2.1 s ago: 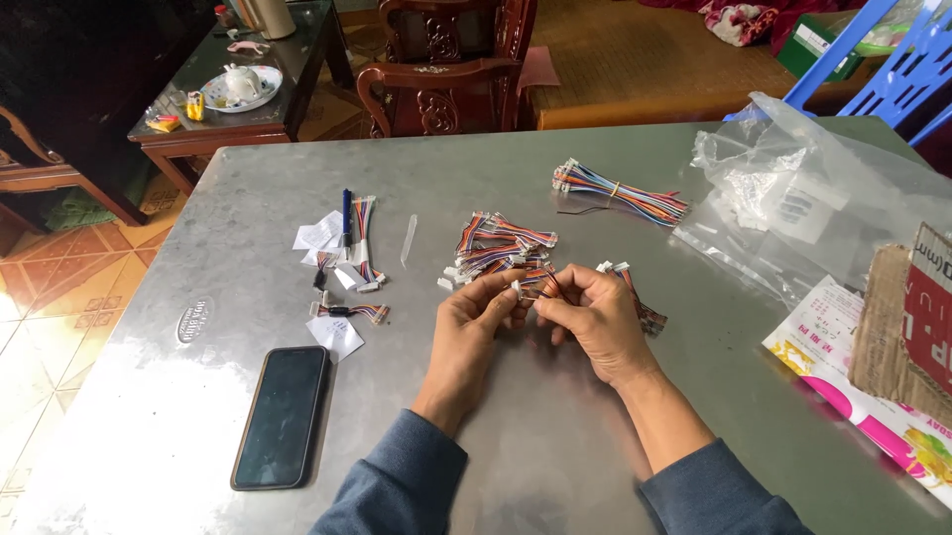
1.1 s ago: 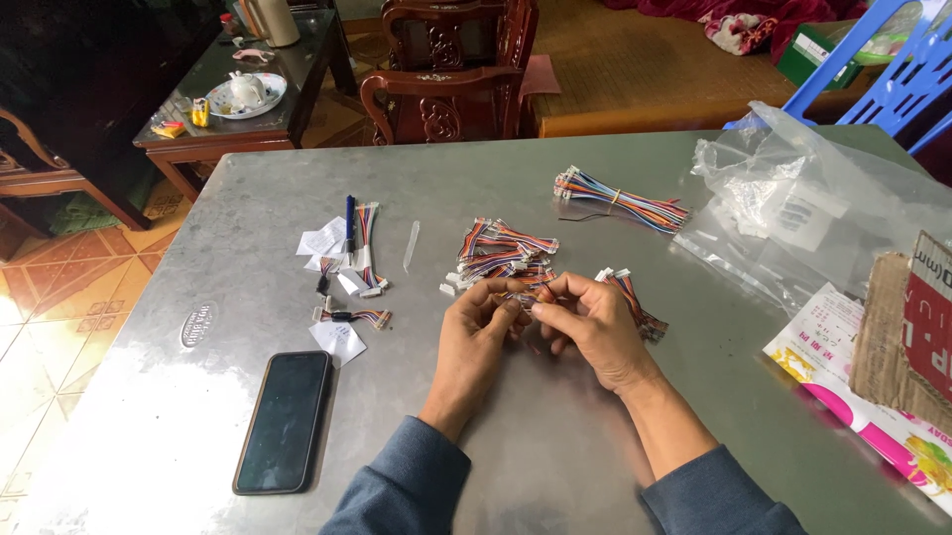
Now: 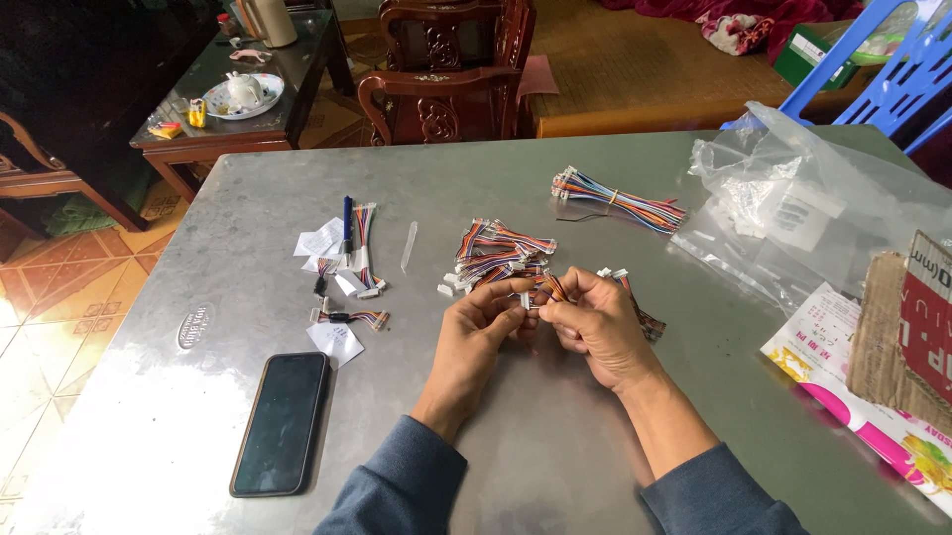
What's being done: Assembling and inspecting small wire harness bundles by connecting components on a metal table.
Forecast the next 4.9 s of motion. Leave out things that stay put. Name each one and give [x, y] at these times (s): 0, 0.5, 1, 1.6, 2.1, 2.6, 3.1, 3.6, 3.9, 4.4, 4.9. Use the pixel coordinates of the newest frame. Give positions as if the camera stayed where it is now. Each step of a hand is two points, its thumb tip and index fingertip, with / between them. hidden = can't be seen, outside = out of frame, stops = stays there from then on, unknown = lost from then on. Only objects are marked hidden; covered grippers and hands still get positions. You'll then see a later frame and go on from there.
right hand: [536, 313]/[552, 307] [537, 314]/[555, 309] [537, 315]/[551, 312] [520, 317]/[529, 314] [532, 306]/[538, 304] [540, 310]/[552, 306] [541, 314]/[552, 309] [533, 318]/[544, 314] [533, 314]/[547, 312] [540, 307]/[557, 306] [540, 314]/[557, 311]

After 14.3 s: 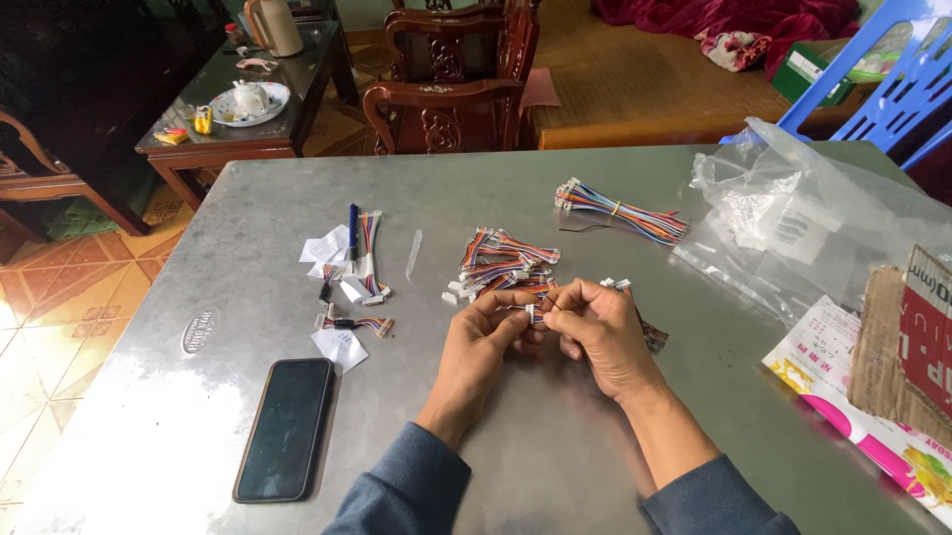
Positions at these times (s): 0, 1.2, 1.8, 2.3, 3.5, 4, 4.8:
multicolored wire harness with white connectors: [541, 317] [541, 317] [539, 318] [538, 318] [655, 315] stops
left hand: [525, 316]/[536, 298] [525, 318]/[534, 304] [526, 318]/[536, 306] [523, 316]/[537, 304] [482, 329]/[485, 310] [483, 328]/[483, 296] [476, 309]/[476, 290]
right hand: [543, 319]/[557, 321] [545, 309]/[554, 308] [547, 323]/[555, 322] [543, 328]/[550, 326] [561, 305]/[548, 278] [557, 300]/[547, 295] [553, 315]/[549, 310]

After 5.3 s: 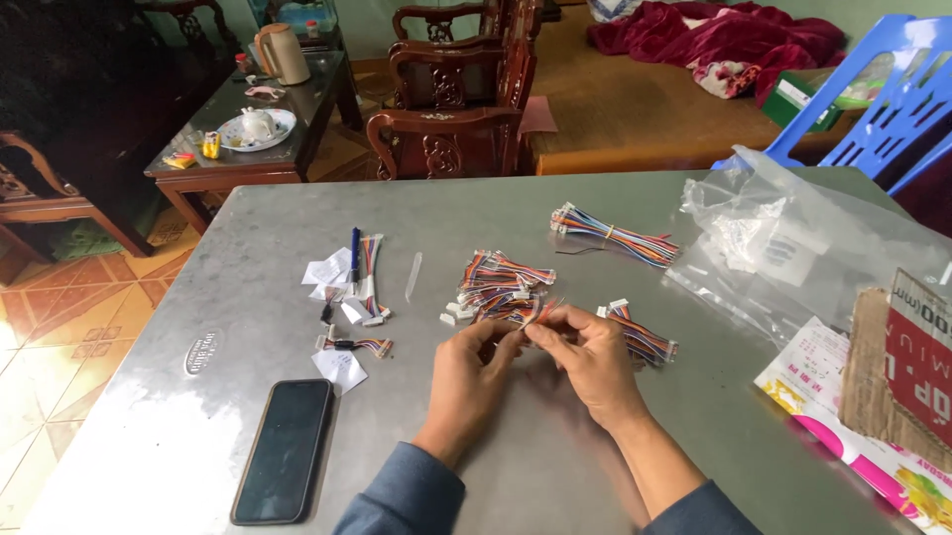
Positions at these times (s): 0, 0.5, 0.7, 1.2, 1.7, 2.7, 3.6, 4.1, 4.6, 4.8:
multicolored wire harness with white connectors: [535, 315] [545, 320] [545, 323] [537, 329] [557, 320] [552, 316] [540, 324] [535, 322] [539, 329] [536, 334]
small white plastic connector housing: hidden hidden hidden hidden [495, 339] [505, 325] [520, 333] [503, 324] [511, 330] [513, 333]
left hand: [520, 337]/[525, 335] [522, 354]/[530, 361] [532, 358]/[538, 371] [519, 347]/[530, 358] [485, 328]/[497, 333] [500, 325]/[507, 316] [515, 332]/[520, 326] [499, 328]/[506, 308] [504, 329]/[515, 316] [502, 333]/[512, 319]
right hand: [527, 328]/[529, 327] [524, 328]/[528, 326] [530, 326]/[533, 325] [550, 304]/[552, 324] [538, 316]/[541, 324] [537, 325]/[540, 327] [523, 335]/[530, 332] [515, 334]/[523, 331] [515, 342]/[523, 338] [511, 350]/[516, 343]

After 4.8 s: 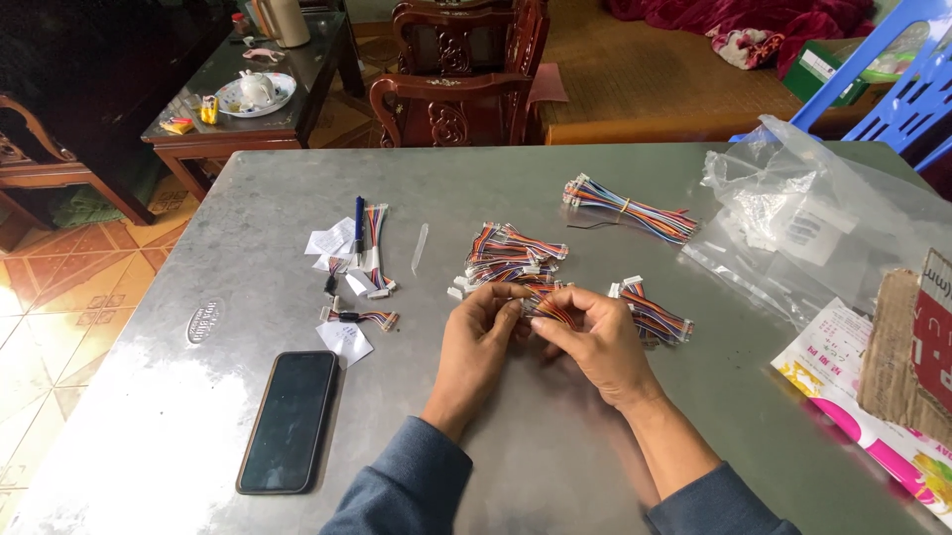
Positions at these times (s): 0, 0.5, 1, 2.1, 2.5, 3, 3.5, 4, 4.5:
left hand: [516, 305]/[527, 291] [529, 303]/[532, 299] [530, 318]/[536, 290] [531, 317]/[540, 290] [519, 318]/[530, 293] [534, 305]/[540, 301] [534, 317]/[541, 293] stops
right hand: [525, 323]/[530, 316] [536, 311]/[542, 309] [549, 315]/[562, 314] [546, 318]/[556, 318] [531, 317]/[538, 317] [540, 312]/[548, 309] [553, 315]/[565, 316] stops

